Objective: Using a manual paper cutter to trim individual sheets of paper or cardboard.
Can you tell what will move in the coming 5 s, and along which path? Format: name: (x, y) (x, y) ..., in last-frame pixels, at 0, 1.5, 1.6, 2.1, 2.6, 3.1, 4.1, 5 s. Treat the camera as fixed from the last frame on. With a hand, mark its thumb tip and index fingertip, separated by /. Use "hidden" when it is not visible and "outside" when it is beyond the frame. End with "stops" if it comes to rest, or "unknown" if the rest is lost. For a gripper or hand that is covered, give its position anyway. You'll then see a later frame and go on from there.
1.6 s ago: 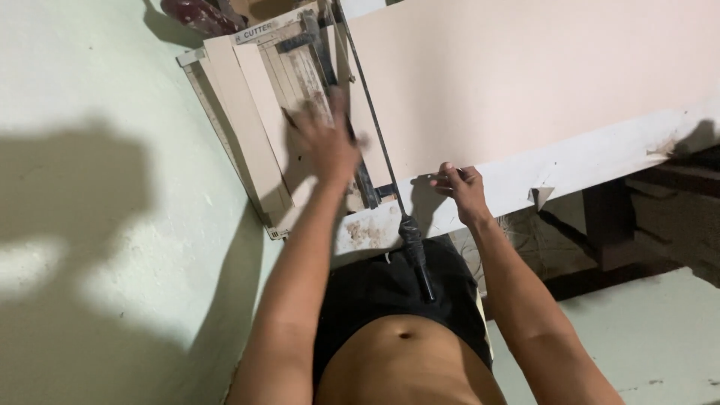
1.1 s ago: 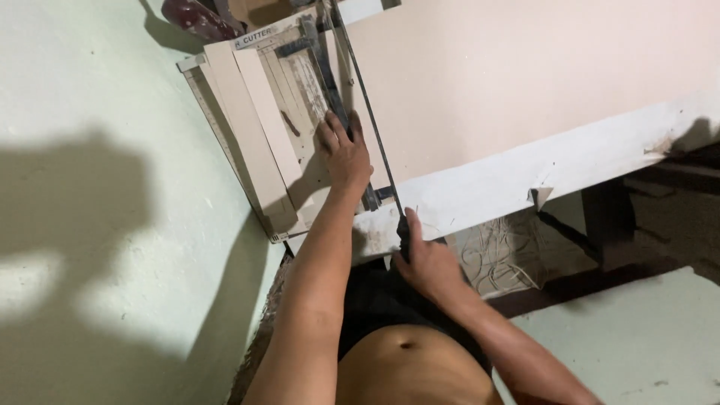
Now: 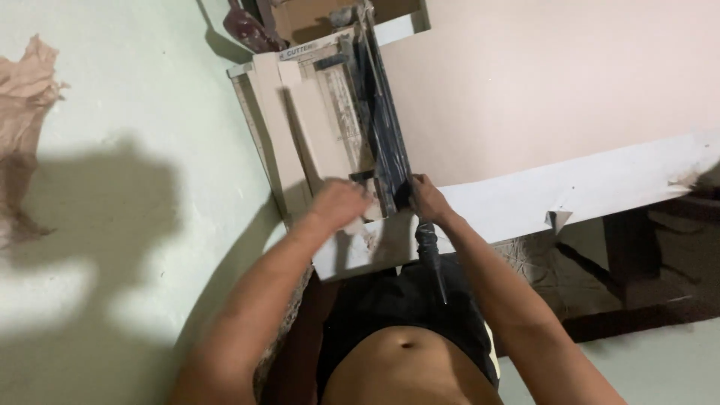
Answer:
large beige cardboard sheet: (551, 90) (534, 107) (534, 100) (536, 88) (536, 88) (544, 95) (529, 88) (535, 103)
narrow beige cardboard strip: (318, 141) (301, 118) (301, 118) (301, 118) (301, 118) hidden hidden hidden
narrow beige cardboard strip: hidden hidden hidden hidden (383, 119) (303, 130) (300, 120) hidden
narrow beige cardboard strip: hidden hidden hidden hidden hidden hidden (385, 113) (306, 127)
left hand: (357, 202)/(358, 210) (391, 159)/(380, 120) (397, 163)/(382, 119) (388, 168)/(377, 118) (410, 168)/(402, 159) (324, 170)/(324, 163) (386, 168)/(377, 111) (318, 172)/(320, 169)
right hand: (406, 194)/(406, 179) (478, 185)/(479, 186) (476, 179)/(476, 179) (403, 250)/(429, 207) (427, 243)/(438, 216) (493, 179)/(500, 186) (416, 236)/(424, 207) (487, 185)/(495, 190)

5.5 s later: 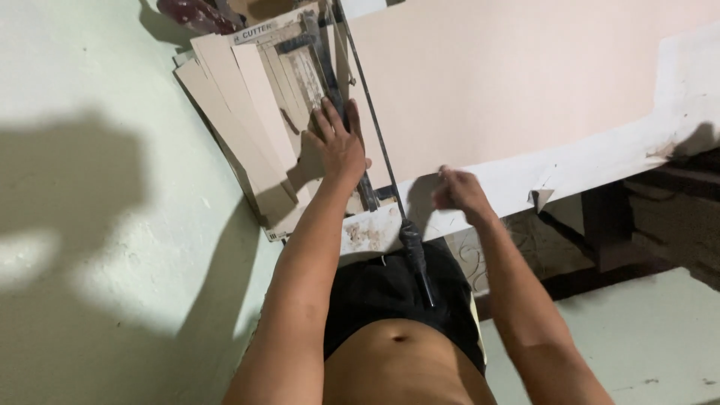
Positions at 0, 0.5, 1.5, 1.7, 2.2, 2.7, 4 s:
narrow beige cardboard strip: hidden (360, 108) (269, 127) (269, 126) (267, 121) stops
left hand: (369, 162)/(349, 104) (368, 164)/(352, 105) (295, 184)/(284, 164) (279, 138)/(203, 114) (279, 125)/(237, 83) (368, 166)/(351, 121) (355, 209)/(357, 211)
right hand: (442, 167)/(439, 175) (400, 238)/(408, 205) (424, 229)/(427, 205) (452, 183)/(467, 178) (469, 179)/(475, 177) (437, 179)/(435, 188) (399, 202)/(395, 176)

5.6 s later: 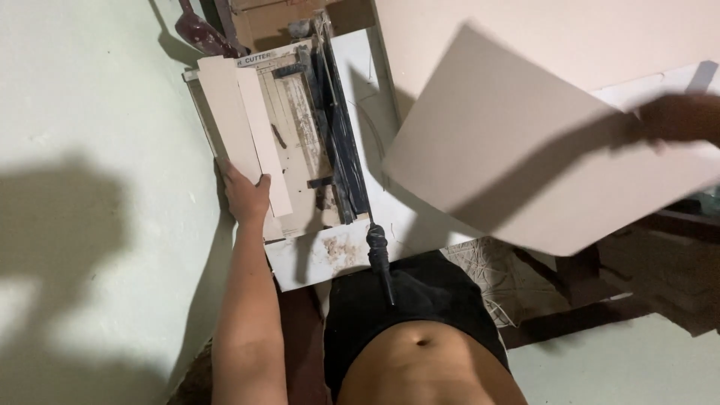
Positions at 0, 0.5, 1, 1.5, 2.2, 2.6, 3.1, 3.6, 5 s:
large beige cardboard sheet: hidden (500, 113) (496, 97) (445, 134) (440, 108) stops
narrow beige cardboard strip: hidden hidden hidden hidden hidden (336, 123) (338, 128) (258, 135) (255, 128)
left hand: (266, 175)/(224, 161) (272, 188)/(232, 174) (294, 182)/(262, 151) (331, 199)/(325, 167) (341, 178)/(329, 130) (342, 179)/(330, 130) (343, 183)/(348, 149) (263, 188)/(267, 195) (345, 176)/(344, 139)

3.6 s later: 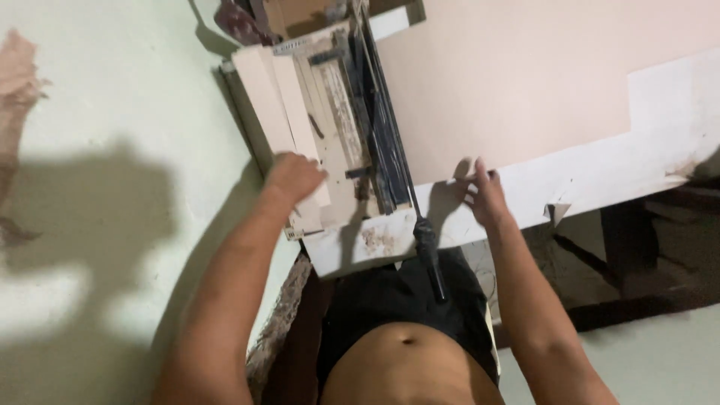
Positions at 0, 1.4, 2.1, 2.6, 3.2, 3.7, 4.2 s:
large beige cardboard sheet: (506, 88) (506, 88) (506, 88) (484, 111) (480, 91) stops
narrow beige cardboard strip: hidden (380, 110) (305, 123) (300, 111) stops
narrow beige cardboard strip: hidden hidden hidden hidden hidden (384, 115) (347, 120)
left hand: (305, 181)/(309, 189) (387, 166)/(386, 127) (322, 163)/(310, 157) (293, 125)/(252, 110) (384, 164)/(370, 116) (387, 165)/(375, 112) (339, 198)/(353, 184)
right hand: (475, 161)/(486, 172) (413, 251)/(434, 210) (476, 182)/(482, 184) (472, 187)/(479, 193) (447, 180)/(446, 191) (416, 242)/(428, 204) (478, 179)/(485, 179)

